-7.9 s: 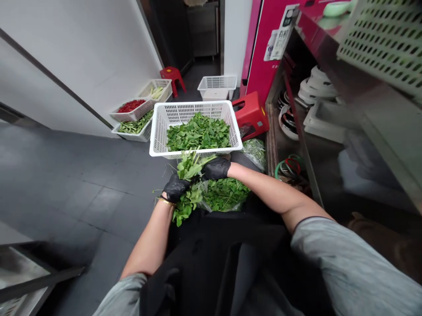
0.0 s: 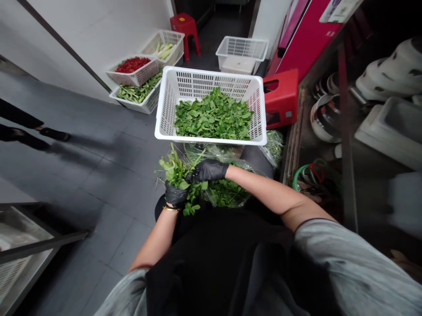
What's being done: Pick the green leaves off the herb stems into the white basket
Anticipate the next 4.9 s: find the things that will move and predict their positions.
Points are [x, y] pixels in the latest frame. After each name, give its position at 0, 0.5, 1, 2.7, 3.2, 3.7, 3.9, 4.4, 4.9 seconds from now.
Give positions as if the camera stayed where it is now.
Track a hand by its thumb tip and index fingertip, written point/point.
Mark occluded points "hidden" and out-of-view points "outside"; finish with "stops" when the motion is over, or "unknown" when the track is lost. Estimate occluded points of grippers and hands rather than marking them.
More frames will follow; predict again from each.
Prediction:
bunch of leafy herb stems: [178, 174] [179, 177] [181, 182] [184, 183] [175, 182] [174, 180] [174, 182] [164, 175] [175, 174]
right hand: [196, 180]/[197, 179] [212, 118]/[213, 112] [185, 172]/[188, 171] [192, 172]/[193, 167] [211, 132]/[213, 129] [198, 176]/[200, 180] [195, 184]/[196, 187] [197, 142]/[196, 150] [183, 151]/[189, 157]

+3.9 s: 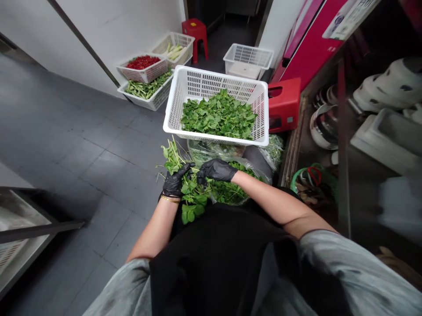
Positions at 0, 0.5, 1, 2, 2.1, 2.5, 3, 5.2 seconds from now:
bunch of leafy herb stems: [179, 171] [171, 163] [181, 163] [185, 167] [184, 171] [180, 171] [183, 170] [184, 164]
left hand: [192, 165]/[192, 163] [187, 159]/[182, 157] [191, 166]/[190, 159] [194, 170]/[190, 163] unknown
right hand: [200, 174]/[200, 178] [203, 135]/[201, 143] [190, 143]/[195, 149] [189, 161]/[196, 164] [192, 144]/[196, 150] [186, 163]/[193, 164] [196, 160]/[200, 164] [204, 150]/[206, 153]

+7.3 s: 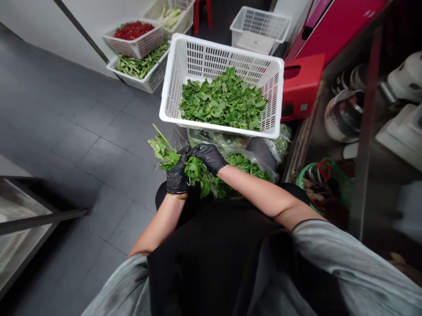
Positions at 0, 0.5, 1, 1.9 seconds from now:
bunch of leafy herb stems: [174, 162] [164, 157] [170, 164] [184, 180]
left hand: [188, 155]/[188, 149] [174, 155]/[176, 150] unknown
right hand: [191, 149]/[192, 152] [222, 90]/[225, 87] [181, 157]/[179, 151] [191, 167]/[192, 164]

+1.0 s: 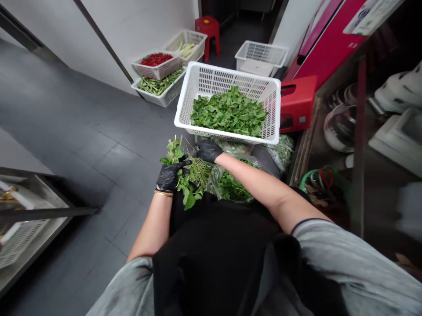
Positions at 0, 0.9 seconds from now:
bunch of leafy herb stems: [181, 158] [193, 169]
right hand: [191, 154]/[189, 149] [200, 158]/[201, 158]

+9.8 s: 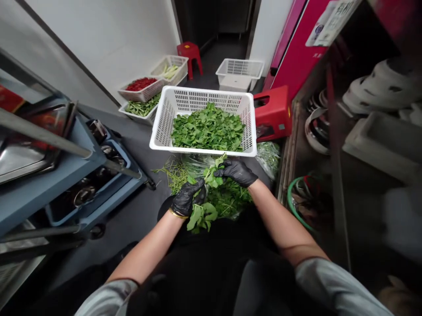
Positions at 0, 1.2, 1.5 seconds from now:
bunch of leafy herb stems: [204, 193] [202, 186] [201, 185]
right hand: [211, 174]/[220, 172] [216, 149]/[215, 140] [207, 178]/[207, 179]

